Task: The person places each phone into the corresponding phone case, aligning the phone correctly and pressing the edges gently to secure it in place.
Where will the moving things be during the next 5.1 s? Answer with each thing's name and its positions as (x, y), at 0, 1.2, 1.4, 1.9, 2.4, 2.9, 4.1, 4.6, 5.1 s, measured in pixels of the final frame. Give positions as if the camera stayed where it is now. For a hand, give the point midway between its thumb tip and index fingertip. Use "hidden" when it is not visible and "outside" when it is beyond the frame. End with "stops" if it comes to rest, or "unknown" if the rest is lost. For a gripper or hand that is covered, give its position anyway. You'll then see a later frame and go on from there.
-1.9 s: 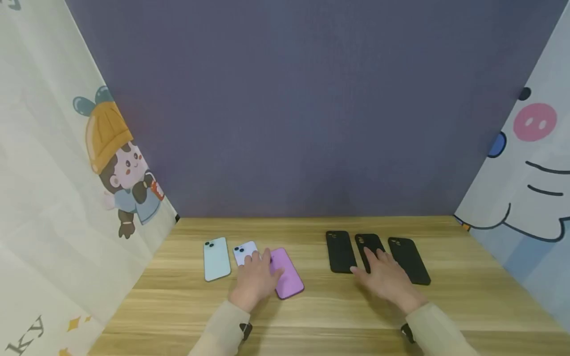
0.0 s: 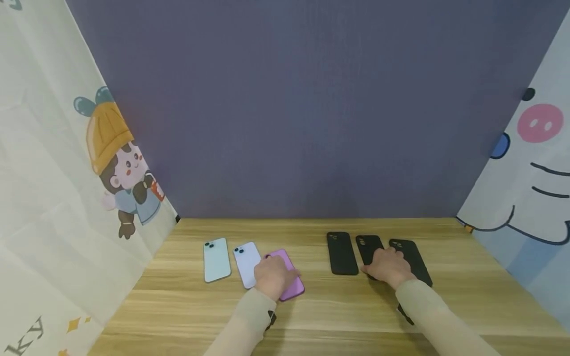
pink phone: (285, 274) (290, 268) (290, 267) (291, 267) (293, 267) (295, 269) (299, 261) (304, 261) (307, 264)
black phone case: (372, 257) (372, 257) (372, 257) (372, 257) (371, 259) (372, 257) (361, 252) (350, 252) (339, 252)
left hand: (292, 277) (297, 275) (294, 274) (284, 271) (286, 271) (288, 269) (294, 266) (298, 266) (300, 270)
right hand: (373, 267) (372, 267) (373, 266) (372, 266) (374, 264) (377, 262) (367, 256) (356, 257) (345, 258)

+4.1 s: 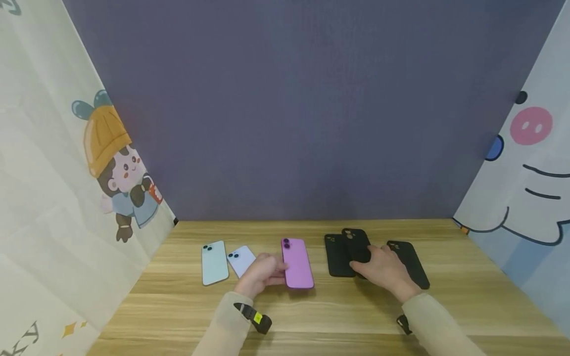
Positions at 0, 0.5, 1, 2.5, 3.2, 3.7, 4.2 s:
pink phone: (297, 263) (302, 263) (305, 265) (309, 259) stops
black phone case: (359, 253) (348, 253) (337, 254) (325, 254) (322, 254) stops
left hand: (292, 268) (296, 268) (298, 271) (305, 266) stops
right hand: (364, 258) (354, 258) (343, 259) (330, 259) (326, 259) (323, 259) (332, 254)

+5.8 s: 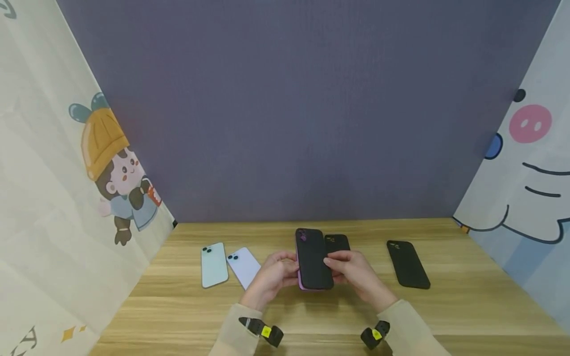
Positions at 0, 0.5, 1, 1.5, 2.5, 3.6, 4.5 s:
pink phone: (313, 260) (313, 259) (314, 261) (315, 268) (314, 276) (315, 251) (314, 251)
black phone case: (314, 259) (314, 258) (314, 260) (315, 268) (314, 276) (315, 251) (314, 251)
right hand: (328, 260) (328, 259) (328, 262) (336, 252) (338, 263) (345, 253) (342, 256)

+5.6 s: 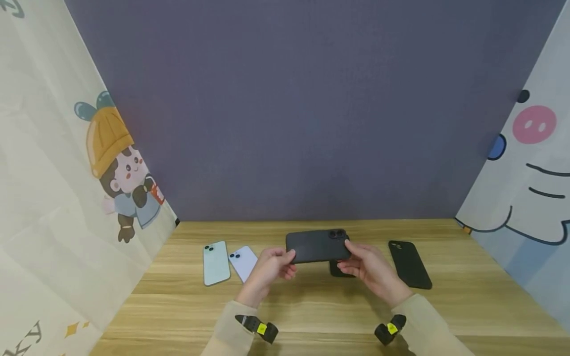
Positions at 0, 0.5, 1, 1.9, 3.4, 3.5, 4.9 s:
pink phone: (319, 246) (322, 253) (324, 257) (326, 261) (317, 252) (318, 252) (316, 265)
black phone case: (319, 246) (322, 253) (324, 257) (326, 261) (317, 252) (318, 252) (316, 265)
left hand: (297, 260) (298, 263) (299, 268) (302, 273) (297, 256) (298, 256) (309, 270)
right hand: (345, 247) (348, 242) (349, 246) (350, 248) (327, 263) (329, 263) (335, 267)

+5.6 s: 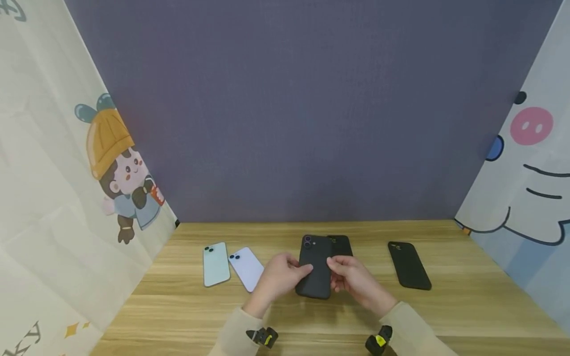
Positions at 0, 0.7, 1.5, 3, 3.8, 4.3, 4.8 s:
pink phone: (314, 267) (312, 268) (305, 268) (290, 257) stops
black phone case: (314, 267) (312, 268) (305, 268) (290, 257) stops
left hand: (309, 269) (318, 278) (309, 275) (298, 267) stops
right hand: (329, 269) (325, 271) (329, 268) (387, 257) (408, 260) (405, 263) (404, 265)

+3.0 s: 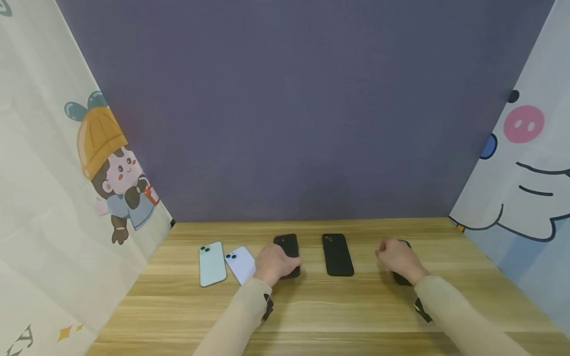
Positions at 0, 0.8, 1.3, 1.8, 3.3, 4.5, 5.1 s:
left hand: (294, 266) (294, 265) (295, 266) (296, 268) (252, 271) (253, 267) (244, 261)
right hand: (383, 255) (403, 257) (401, 261) stops

